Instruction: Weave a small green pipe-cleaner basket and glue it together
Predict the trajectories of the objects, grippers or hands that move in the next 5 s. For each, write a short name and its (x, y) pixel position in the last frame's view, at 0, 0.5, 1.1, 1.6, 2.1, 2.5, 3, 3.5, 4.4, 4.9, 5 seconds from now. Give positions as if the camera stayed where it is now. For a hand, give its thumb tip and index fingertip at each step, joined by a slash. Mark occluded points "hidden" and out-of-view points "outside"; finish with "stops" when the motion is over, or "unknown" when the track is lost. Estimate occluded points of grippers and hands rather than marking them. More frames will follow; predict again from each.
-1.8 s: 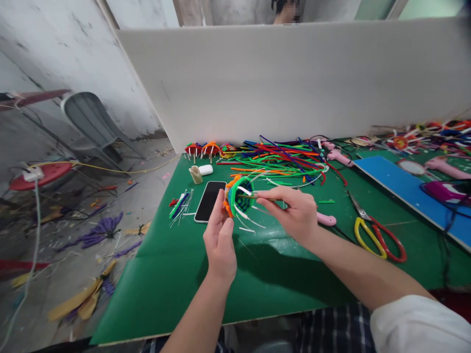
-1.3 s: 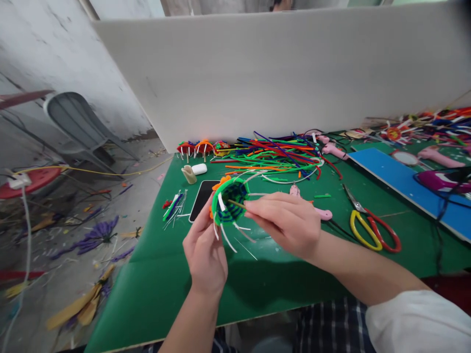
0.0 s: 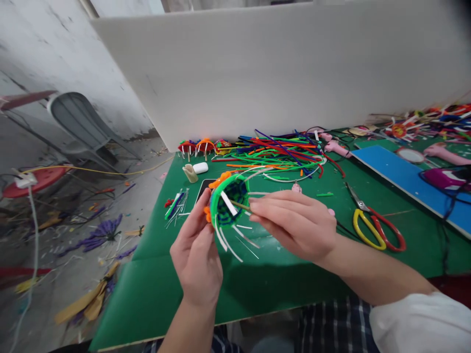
green woven pipe-cleaner basket with orange flowers, white spokes and a central stick: (229, 198) (229, 194) (239, 194) (239, 194) (240, 192) (236, 193) (234, 196) (228, 198) stops
left hand: (210, 222)/(203, 193) (209, 217)/(205, 189) (222, 214)/(215, 187) (224, 213)/(219, 189) (237, 218)/(221, 190) (234, 214)/(216, 190) (231, 217)/(216, 193) (229, 222)/(191, 191) (232, 270)/(239, 260) (254, 239)/(244, 227) (257, 240)/(248, 228)
right hand: (259, 218)/(246, 219) (255, 204)/(263, 211) (257, 203)/(269, 216) (256, 203)/(268, 216) (258, 202)/(266, 213) (257, 207)/(266, 216) (256, 212)/(268, 218) (257, 215)/(267, 220) (258, 225)/(278, 225) (256, 224)/(278, 225) (254, 224)/(277, 227)

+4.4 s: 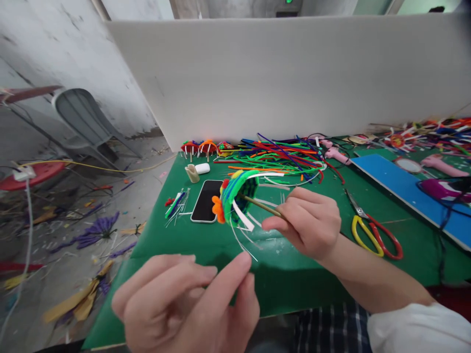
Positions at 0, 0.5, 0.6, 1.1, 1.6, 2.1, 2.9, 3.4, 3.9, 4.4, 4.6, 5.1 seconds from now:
green woven pipe-cleaner basket with orange flowers, white spokes and a central stick: (237, 197) (236, 197) (235, 198) (231, 204) (232, 202) (228, 207) (231, 201) (242, 191) (238, 206) stops
left hand: (237, 269)/(247, 257) (258, 240)/(248, 227) (260, 240)/(251, 229) (255, 243)/(248, 245) (260, 251)/(251, 249) (250, 241)/(245, 244) (257, 246)/(252, 251) (188, 241)/(173, 225) (210, 214)/(212, 195) (212, 219)/(212, 203) (215, 219)/(215, 202) (230, 218)/(214, 194)
right hand: (262, 226)/(281, 227) (260, 225)/(281, 228) (258, 225)/(279, 229) (254, 236)/(279, 234) (254, 231)/(278, 232) (251, 234)/(273, 232) (255, 230)/(274, 228) (259, 216)/(277, 219) (253, 229)/(276, 232) (254, 237)/(277, 242) (254, 237)/(277, 243) (255, 232)/(275, 236)

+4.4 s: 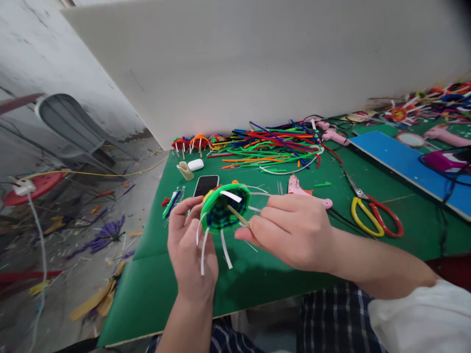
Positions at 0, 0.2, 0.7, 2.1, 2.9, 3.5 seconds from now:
green woven pipe-cleaner basket with orange flowers, white spokes and a central stick: (224, 206) (225, 206) (224, 203) (226, 217) (218, 199) (212, 196)
left hand: (196, 220)/(198, 202) (199, 220)/(200, 201) (218, 216)/(199, 192) (224, 220)/(209, 193) (220, 213)/(199, 191) (209, 217)/(194, 191)
right hand: (242, 234)/(268, 236) (242, 234)/(268, 237) (244, 229)/(266, 230) (237, 252)/(251, 245) (239, 215)/(258, 222) (229, 214)/(236, 222)

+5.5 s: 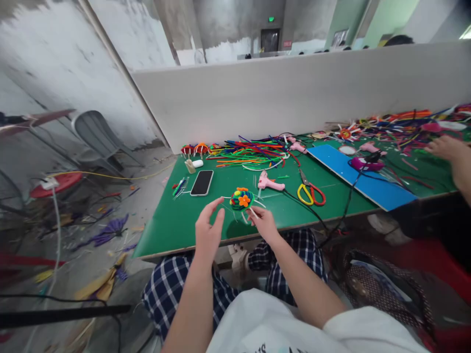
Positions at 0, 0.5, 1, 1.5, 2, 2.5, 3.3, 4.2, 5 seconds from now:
green woven pipe-cleaner basket with orange flowers, white spokes and a central stick: (241, 199) (241, 202) (240, 203) (238, 207) (242, 207) (244, 214) (241, 215) (250, 194) (230, 197)
left hand: (223, 208)/(223, 196) (232, 218)/(233, 208) (230, 217)/(232, 210) (235, 218)/(236, 206) (228, 217)/(225, 202) (230, 218)/(232, 212) (229, 218)/(232, 212) (232, 221)/(234, 222) (234, 214)/(237, 212)
right hand: (248, 211)/(244, 212) (250, 214)/(245, 211) (252, 215)/(247, 212) (253, 216)/(247, 211) (254, 215)/(250, 213) (257, 218)/(252, 216) (255, 217)/(252, 216) (252, 210)/(248, 211) (232, 212)/(229, 210)

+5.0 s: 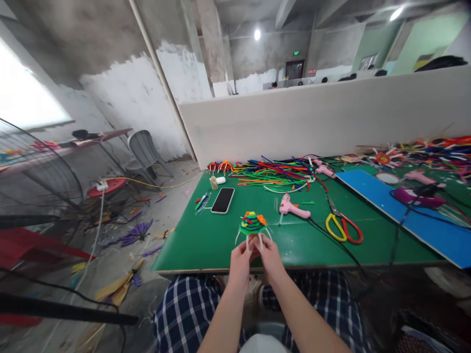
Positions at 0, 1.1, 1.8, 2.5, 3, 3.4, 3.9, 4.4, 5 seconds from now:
green woven pipe-cleaner basket with orange flowers, white spokes and a central stick: (252, 223) (249, 211) (230, 170) (231, 170) (230, 171) (232, 168) (232, 168) (230, 169) (228, 170)
left hand: (255, 241)/(258, 238) (250, 230)/(249, 227) (233, 184)/(231, 184) (232, 179)/(228, 179) (231, 179)/(228, 181) (233, 193)/(227, 187) (233, 194)/(223, 184) unknown
right hand: (253, 238)/(249, 235) (249, 225)/(246, 222) (255, 204)/(252, 204) (253, 204)/(249, 206) (253, 204)/(249, 206) (254, 204)/(250, 205) (254, 204)/(250, 206) (251, 205)/(247, 207) (251, 206)/(246, 208)

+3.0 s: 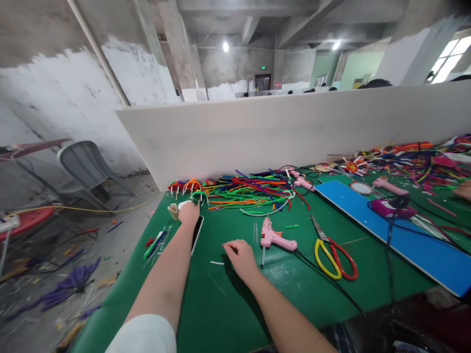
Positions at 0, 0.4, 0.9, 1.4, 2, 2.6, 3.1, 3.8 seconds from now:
left hand: (199, 205)/(196, 208) (201, 226)/(193, 219) (201, 228)/(187, 215) unknown

